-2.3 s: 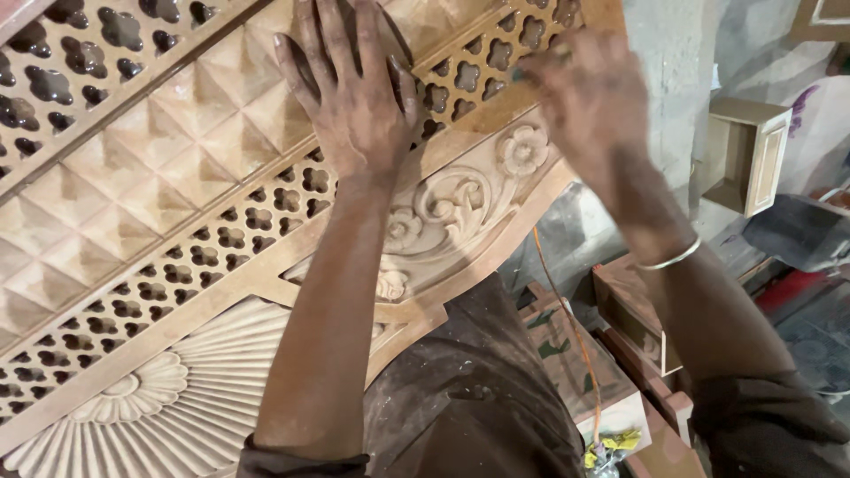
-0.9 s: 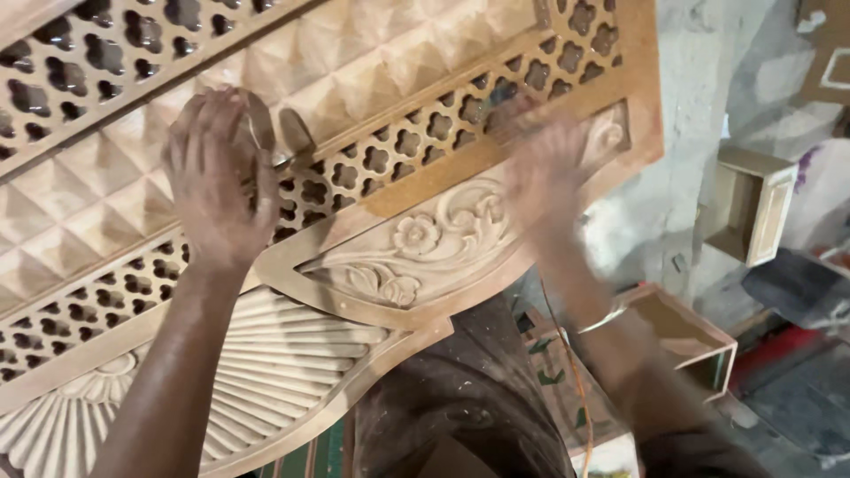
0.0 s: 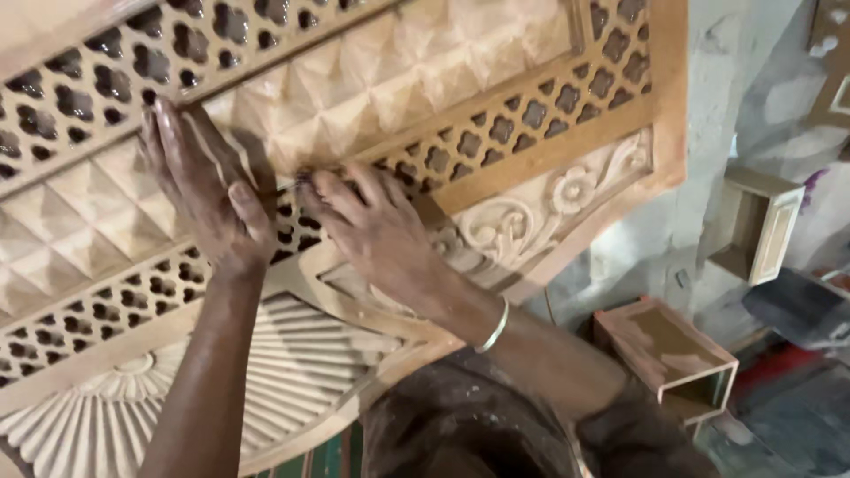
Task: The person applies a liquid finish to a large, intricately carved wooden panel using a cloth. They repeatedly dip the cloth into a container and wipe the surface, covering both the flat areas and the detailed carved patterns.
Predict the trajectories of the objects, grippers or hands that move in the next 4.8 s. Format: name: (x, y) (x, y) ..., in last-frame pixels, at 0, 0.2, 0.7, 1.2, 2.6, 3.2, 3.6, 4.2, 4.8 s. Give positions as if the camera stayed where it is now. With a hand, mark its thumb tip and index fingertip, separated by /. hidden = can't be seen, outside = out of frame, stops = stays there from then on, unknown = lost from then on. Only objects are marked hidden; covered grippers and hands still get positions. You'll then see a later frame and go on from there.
stained patterned cloth rag: (313, 189) (464, 106) (658, 0) hidden (450, 332) (523, 282) (353, 327) (433, 354) (429, 203)
left hand: (234, 176)/(176, 110) (253, 168)/(201, 106) (438, 117)/(412, 61) (468, 96)/(442, 50) (338, 411)/(336, 385) (322, 344)/(290, 318) (302, 380)/(267, 350) (302, 378)/(267, 346) (307, 351)/(267, 331)
right hand: (368, 220)/(327, 180) (532, 135)/(473, 107) (689, 20)/outside unknown

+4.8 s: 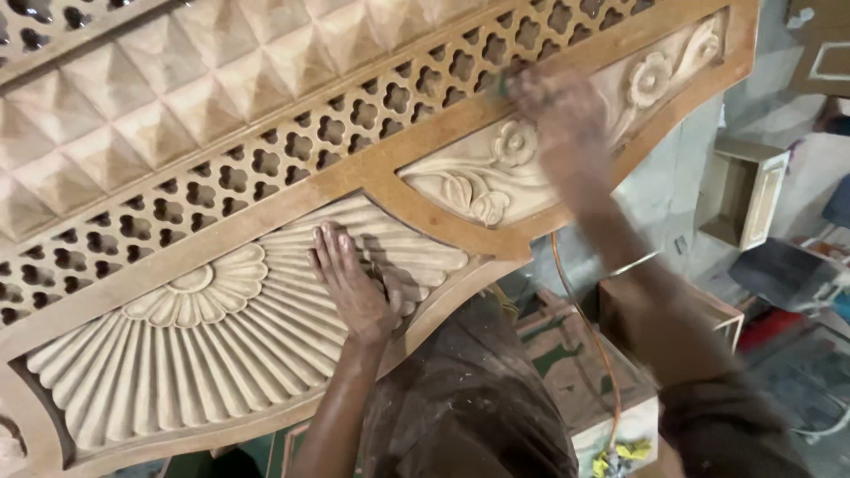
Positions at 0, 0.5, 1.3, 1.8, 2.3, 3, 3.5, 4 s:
stained patterned cloth rag: (515, 85) (346, 162) (741, 73) (592, 346) (738, 438) outside outside outside
left hand: (378, 265)/(344, 233) (378, 262)/(338, 228) (401, 263)/(375, 231) (539, 369)/(545, 336) (717, 446)/(710, 430) outside outside outside
right hand: (532, 107)/(505, 83) (393, 195)/(354, 170) (725, 126)/(733, 80) (589, 349)/(588, 313) (730, 444)/(757, 445) outside outside outside

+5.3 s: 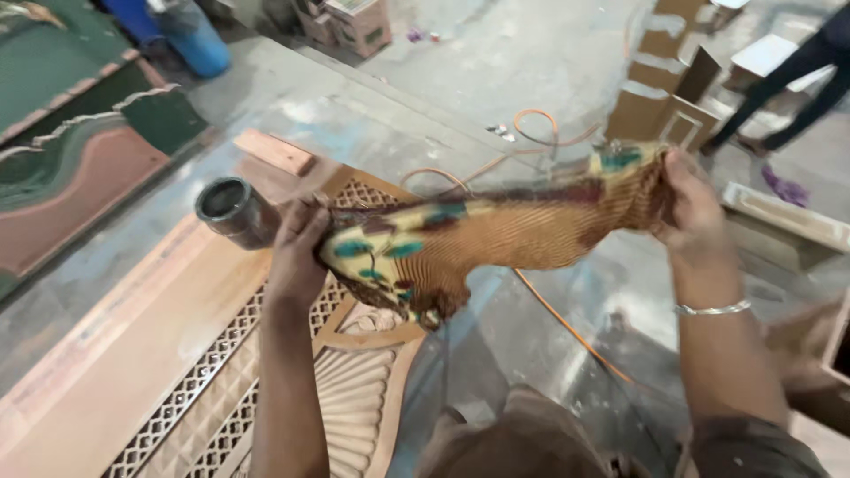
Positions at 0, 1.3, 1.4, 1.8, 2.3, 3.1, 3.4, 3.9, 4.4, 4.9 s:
stained patterned cloth rag: (485, 236) (556, 303) (549, 297) (514, 307) (489, 344) (426, 352) (394, 368) (401, 329) (462, 287) (508, 254)
left hand: (327, 213)/(329, 206) (502, 268)/(518, 245) (507, 261)/(525, 243) (436, 335)/(445, 335) (481, 335)/(475, 322) (397, 351)/(401, 352) (366, 352)/(368, 352) (367, 340)/(373, 337) (443, 297)/(435, 298) (491, 270)/(473, 267)
right hand: (647, 175)/(622, 172) (608, 292)/(594, 295) (592, 289)/(560, 296) (509, 272)/(493, 286) (514, 298)/(500, 307) (418, 325)/(404, 326) (400, 339)/(393, 348) (399, 315)/(398, 311) (460, 286)/(457, 272) (506, 260)/(500, 245)

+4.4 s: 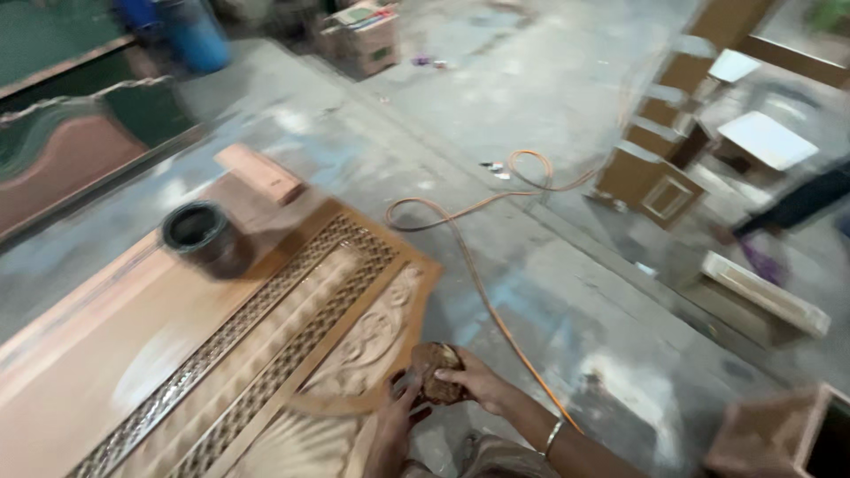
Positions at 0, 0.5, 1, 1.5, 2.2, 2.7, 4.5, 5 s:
stained patterned cloth rag: (438, 372) (492, 340) (473, 353) (418, 389) (374, 407) (371, 416) hidden hidden
left hand: (417, 379)/(407, 373) (472, 350)/(452, 341) (431, 337)/(435, 335) (382, 360)/(384, 363) (340, 374)/(342, 375) (341, 378)/(343, 373) (238, 314)/(211, 314) (239, 313)/(216, 313)
right hand: (436, 373)/(435, 351) (490, 348)/(484, 326) (478, 346)/(462, 336) (414, 390)/(407, 365) (376, 402)/(368, 386) (380, 416)/(369, 390) unknown

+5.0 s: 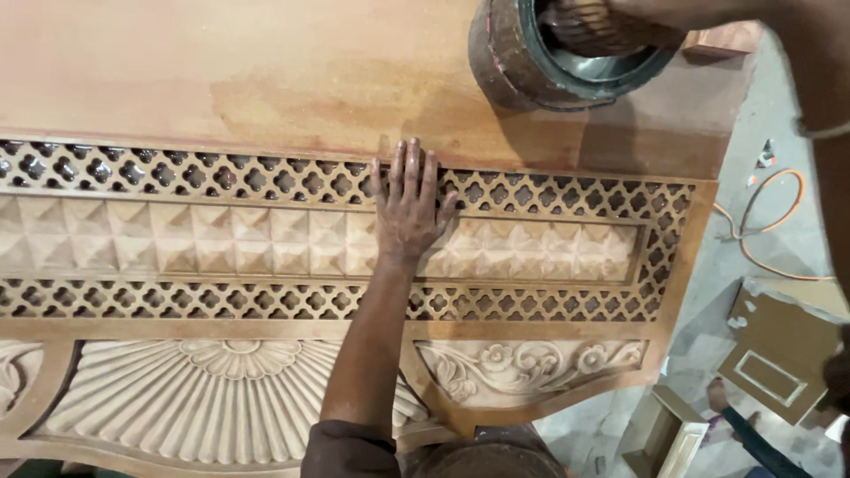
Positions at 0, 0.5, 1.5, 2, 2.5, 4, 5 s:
stained patterned cloth rag: hidden (679, 83) (576, 323) (568, 320) (558, 314) hidden (564, 430)
left hand: (455, 188)/(431, 148) (448, 188)/(428, 151) (486, 240)/(493, 212) unknown

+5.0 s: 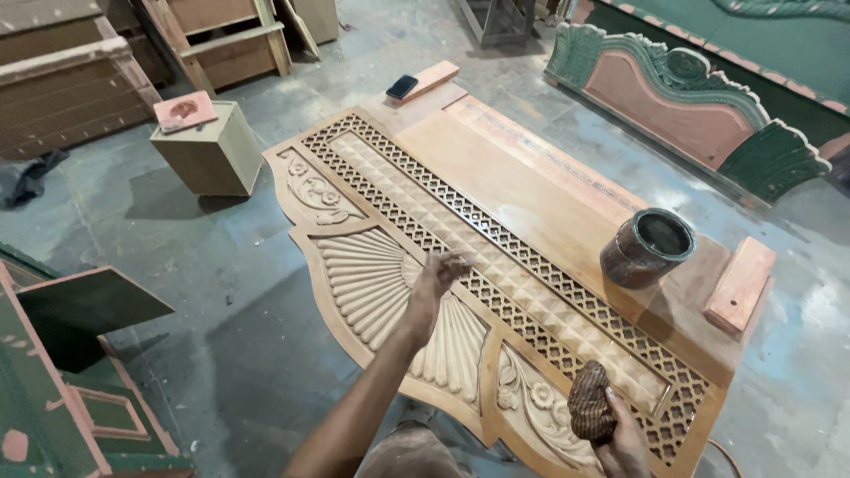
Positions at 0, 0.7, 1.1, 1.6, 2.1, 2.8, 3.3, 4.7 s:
stained patterned cloth rag: (591, 401) (584, 404) (581, 408) (561, 402) (560, 403) (539, 368) (512, 359) (348, 378)
left hand: (428, 255)/(461, 253) (428, 277)/(467, 282) (425, 268)/(467, 270) (432, 271)/(472, 275) (429, 268)/(471, 268) (533, 366)/(523, 345) (506, 341)/(500, 340) (312, 343)/(311, 342)
right hand: (609, 390)/(589, 377) (601, 391)/(581, 376) (595, 394)/(577, 379) (577, 392)/(565, 378) (577, 395)/(565, 382) (561, 361)/(548, 351) (518, 366)/(523, 342) (376, 347)/(369, 351)

